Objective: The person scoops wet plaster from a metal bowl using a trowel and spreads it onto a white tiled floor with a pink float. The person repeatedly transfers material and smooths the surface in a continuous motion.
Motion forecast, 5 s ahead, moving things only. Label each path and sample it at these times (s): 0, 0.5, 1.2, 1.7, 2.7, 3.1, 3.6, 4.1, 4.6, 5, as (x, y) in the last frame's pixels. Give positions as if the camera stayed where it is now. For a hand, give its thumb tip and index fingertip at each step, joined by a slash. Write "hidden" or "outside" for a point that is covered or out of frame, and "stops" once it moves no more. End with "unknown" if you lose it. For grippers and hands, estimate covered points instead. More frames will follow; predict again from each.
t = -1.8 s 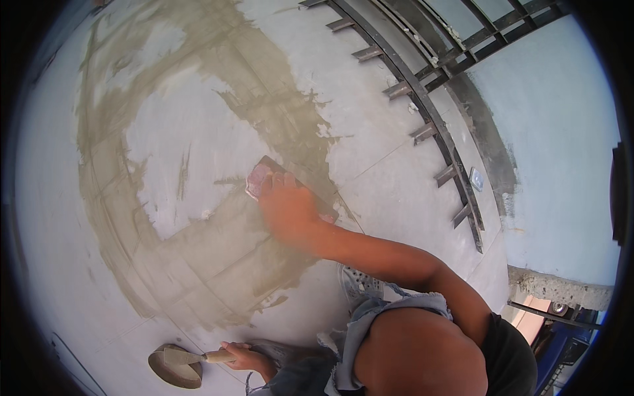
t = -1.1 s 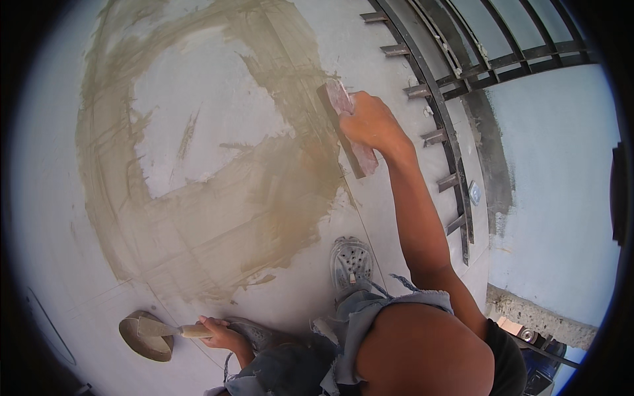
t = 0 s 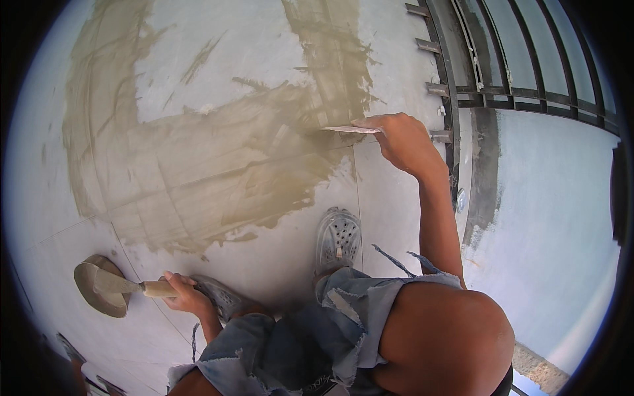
pink plastering float: (352, 130) (348, 123) (395, 139) (393, 132) (357, 176) (357, 165) (358, 147) (361, 134) (354, 119) (367, 79)
right hand: (384, 135)/(361, 123) (383, 136)/(367, 123) (409, 129)/(416, 116) (408, 123)/(414, 110) (378, 178)/(391, 173) (378, 166)/(391, 161) (381, 146)/(394, 139) (387, 132)/(400, 124) (377, 117)/(391, 109) (390, 74)/(402, 63)

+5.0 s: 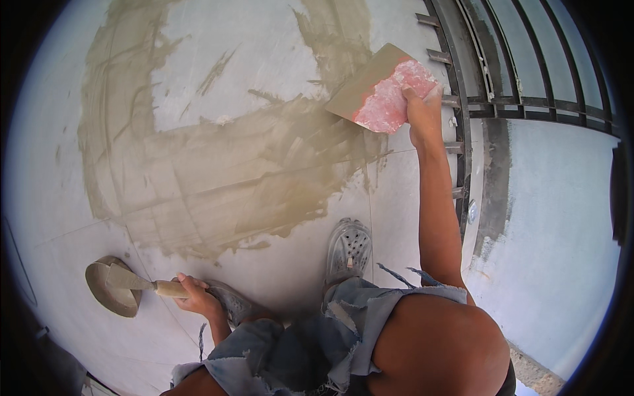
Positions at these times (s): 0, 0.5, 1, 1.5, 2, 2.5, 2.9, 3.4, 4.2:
pink plastering float: (382, 91) (397, 97) (384, 106) (327, 110) (317, 119) (359, 115) (346, 122) (398, 103) (399, 118)
wooden-handled trowel: (148, 284) (148, 283) (149, 283) (155, 286) (169, 261) (170, 259) (165, 263) (156, 274) (150, 279)
left hand: (179, 273)/(186, 279) (179, 272)/(188, 278) (179, 272)/(187, 278) (188, 272)/(192, 279) (197, 262)/(199, 269) (197, 259)/(199, 266) (190, 261)/(193, 267) (185, 268)/(189, 273) (181, 270)/(188, 276)
right hand: (405, 87)/(417, 76) (404, 86)/(404, 64) (387, 99)/(384, 81) (344, 99)/(344, 88) (334, 115)/(345, 93) (367, 108)/(371, 91) (355, 112)/(360, 100) (410, 92)/(413, 86) (417, 114)/(419, 107)

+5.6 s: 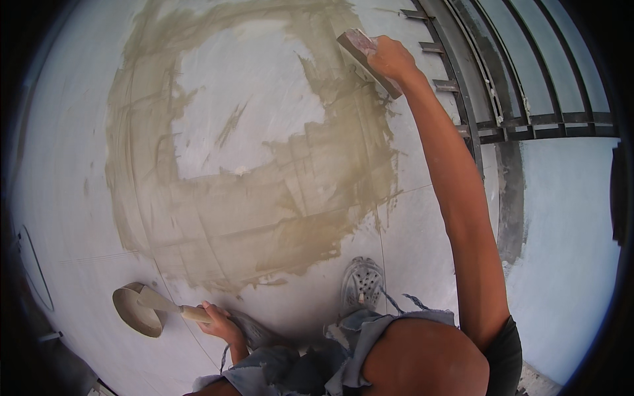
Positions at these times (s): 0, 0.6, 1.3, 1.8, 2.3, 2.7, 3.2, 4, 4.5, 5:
pink plastering float: (365, 57) (414, 119) (332, 155) (177, 192) (153, 260) (178, 247) (183, 256) (186, 260) (186, 246) (188, 244)
wooden-handled trowel: (174, 308) (176, 309) (177, 313) (217, 322) (196, 303) (206, 296) (222, 302) (190, 290) (217, 286) (206, 290)
left hand: (201, 302)/(210, 308) (205, 302)/(211, 308) (206, 306)/(209, 310) (234, 322)/(239, 325) (221, 309)/(219, 303) (229, 311)/(230, 302) (230, 324)/(247, 305) (196, 305)/(210, 291) (223, 305)/(243, 290) (210, 304)/(227, 290)
right hand: (372, 58)/(375, 54) (422, 104)/(427, 88) (336, 136)/(336, 117) (162, 182)/(172, 134) (181, 267)/(172, 243) (202, 254)/(195, 238) (208, 267)/(197, 256) (209, 269)/(198, 265) (209, 259)/(200, 246) (209, 256)/(201, 237)

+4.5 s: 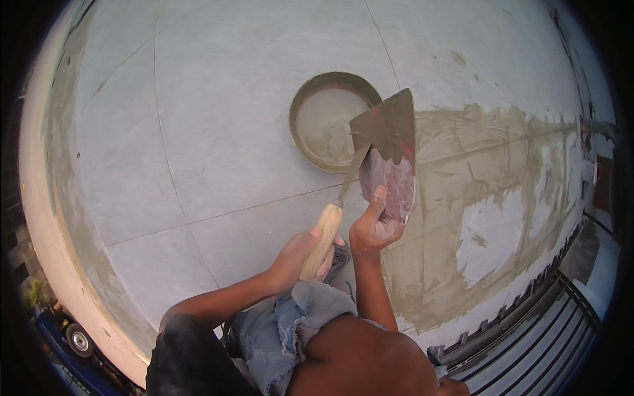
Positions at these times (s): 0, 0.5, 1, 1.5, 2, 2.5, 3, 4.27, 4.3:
pink plastering float: (386, 151) (388, 153) (387, 152) (384, 135) (381, 136) (376, 139) (368, 142) (436, 341) (433, 338)
wooden-handled trowel: (337, 205) (319, 184) (325, 163) (343, 211) (345, 207) (311, 165) (303, 170) (321, 204) (321, 206)
left hand: (313, 222)/(340, 243) (299, 196)/(330, 218) (305, 172)/(336, 194) (313, 244)/(339, 254) (317, 231)/(346, 251) (287, 174)/(322, 197) (289, 188)/(308, 201) (336, 227)/(326, 214) (335, 228)/(325, 215)
right hand: (376, 189)/(393, 175) (380, 189)/(404, 175) (380, 188)/(400, 174) (373, 182)/(389, 162) (370, 182)/(389, 163) (370, 181)/(385, 164) (361, 198)/(379, 181) (436, 345)/(451, 342) (431, 344)/(447, 340)

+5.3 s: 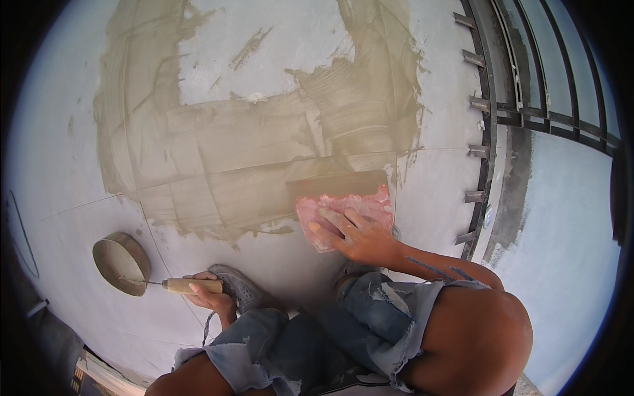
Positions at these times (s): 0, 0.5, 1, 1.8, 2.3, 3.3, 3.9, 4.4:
pink plastering float: (342, 203) (337, 175) (419, 73) (419, 93) (398, 76) (382, 65) stops
wooden-handled trowel: (168, 284) (170, 283) (169, 281) (171, 278) (168, 279) (293, 201) (313, 184) (311, 187)
round plaster bowl: (122, 263) (122, 263) (122, 263) (122, 263) (122, 263) (122, 263) (135, 257) (130, 252)
left hand: (189, 283)/(195, 276) (192, 283)/(194, 275) (193, 280)/(193, 270) (192, 280)/(194, 271) (190, 281)/(190, 272) (281, 264)/(278, 251) (146, 290)/(153, 280) (141, 287)/(145, 276)
right hand: (339, 236)/(313, 219) (340, 215)/(306, 199) (437, 60)/(451, 52) (440, 68)/(447, 68) (406, 38)/(409, 28) (291, 233)/(290, 222) (306, 212)/(307, 199) (303, 215)/(304, 198)

